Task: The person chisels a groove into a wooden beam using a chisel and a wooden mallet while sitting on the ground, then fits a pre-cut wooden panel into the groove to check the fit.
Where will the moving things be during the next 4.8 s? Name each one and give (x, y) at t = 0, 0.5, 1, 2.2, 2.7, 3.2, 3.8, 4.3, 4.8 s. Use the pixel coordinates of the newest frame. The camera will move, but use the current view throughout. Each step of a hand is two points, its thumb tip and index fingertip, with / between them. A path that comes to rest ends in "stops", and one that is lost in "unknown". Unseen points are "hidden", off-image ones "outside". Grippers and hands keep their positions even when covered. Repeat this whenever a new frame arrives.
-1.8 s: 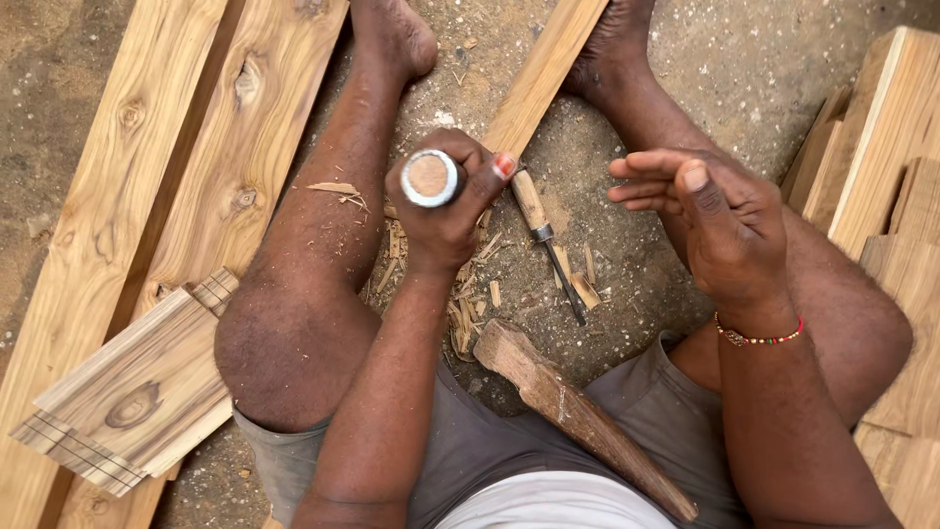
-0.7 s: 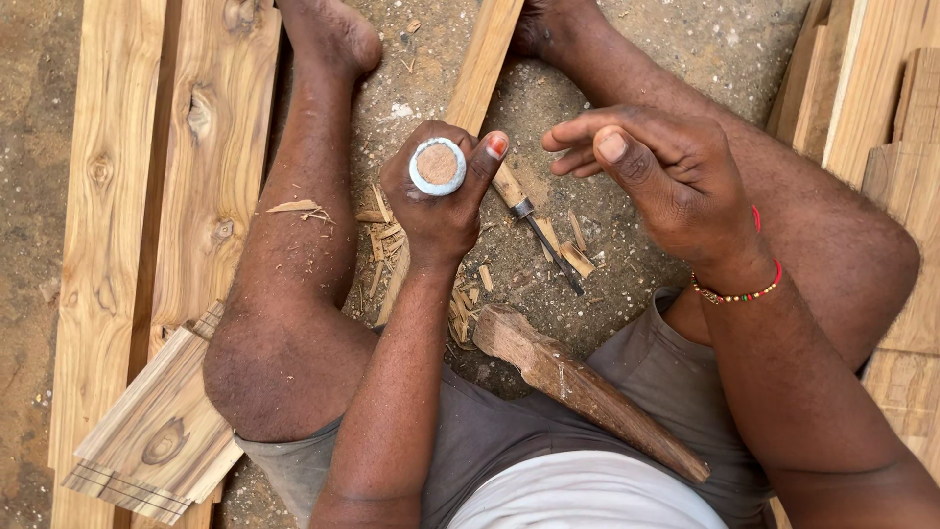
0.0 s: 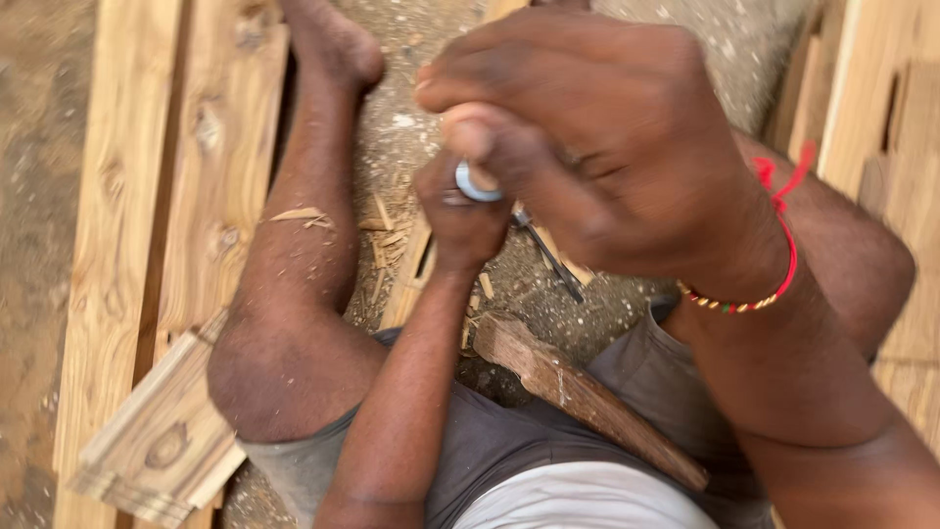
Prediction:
wide chisel with blue-marked blade and metal-ringed wooden handle: (473, 184) (525, 159) (459, 187) (502, 175) (483, 179) (470, 184) (519, 167) (556, 201) (523, 190)
left hand: (516, 159)/(509, 168) (582, 147)/(559, 133) (579, 155)/(545, 120) (590, 152)/(542, 115) (560, 155)/(537, 137) (556, 141)/(527, 124) (608, 135)/(599, 137) (666, 189)/(650, 183) (615, 175)/(597, 179)
right hand: (508, 168)/(499, 150) (444, 177)/(443, 159) (455, 160)/(456, 151) (496, 148)/(500, 147) (495, 149)/(499, 148) (422, 156)/(427, 146) (556, 104)/(540, 113) (625, 183)/(597, 175) (542, 163)/(529, 157)

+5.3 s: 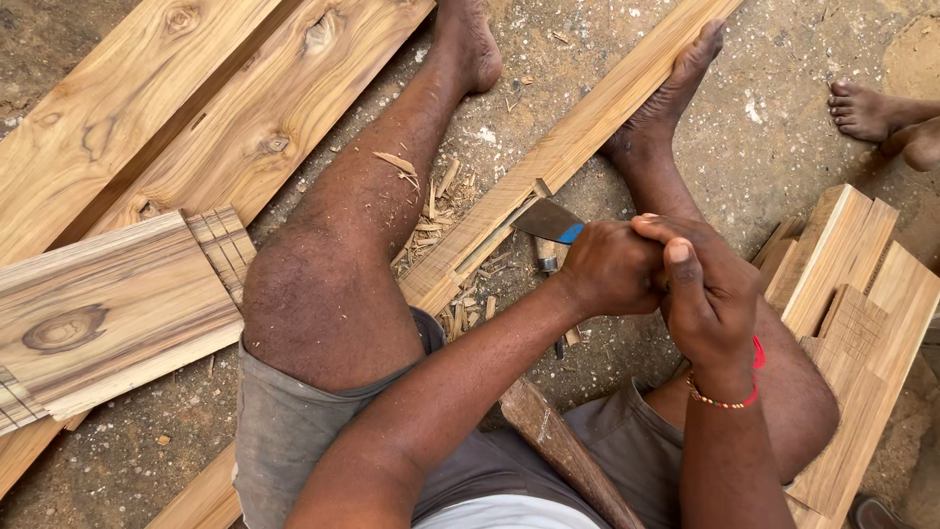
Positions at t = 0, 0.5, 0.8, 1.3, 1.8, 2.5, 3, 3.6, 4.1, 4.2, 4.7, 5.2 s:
wide chisel with blue-marked blade and metal-ringed wooden handle: (605, 247) (597, 247) (569, 236) (598, 240) (595, 236) (582, 230) (593, 231) (595, 229) (584, 229) (583, 229) (566, 224) (560, 240)
left hand: (673, 269)/(651, 270) (654, 256)/(645, 257) (652, 260)/(646, 251) (676, 266)/(656, 257) (664, 254)/(648, 246) (646, 253)/(641, 240) (661, 249)/(652, 235) (664, 241)/(648, 234) (658, 243)/(642, 240) (657, 243)/(641, 238) (643, 237)/(631, 211) (636, 251)/(614, 233)
right hand: (680, 239)/(651, 224) (686, 235)/(652, 225) (596, 204)/(583, 202) (647, 216)/(627, 210) (638, 205)/(620, 202) (625, 202)/(609, 201) (635, 187)/(615, 193) (626, 160)/(605, 161) (633, 203)/(618, 197) (629, 203)/(616, 197) (605, 181)/(598, 183) (599, 208)/(585, 214)

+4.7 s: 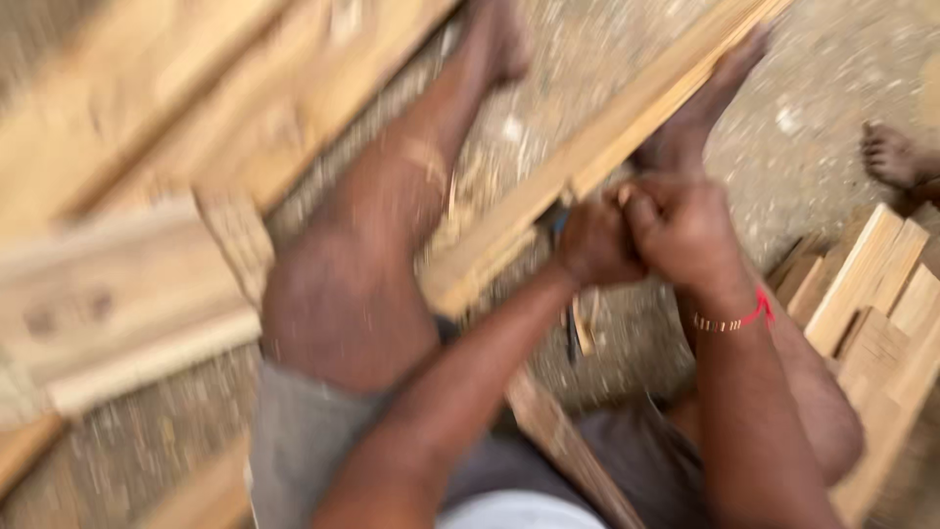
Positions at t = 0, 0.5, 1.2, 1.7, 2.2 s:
wide chisel with blue-marked blade and metal-ringed wooden handle: (595, 231) (587, 247) (551, 288) (536, 277) (527, 281)
left hand: (673, 249)/(663, 221) (665, 263)/(643, 242) (624, 310)/(603, 293) (597, 276)/(576, 257) (583, 259)/(563, 235)
right hand: (644, 192)/(635, 192) (634, 219)/(617, 223) (568, 273)/(562, 268) (561, 263)/(574, 272) (545, 267)/(554, 267)

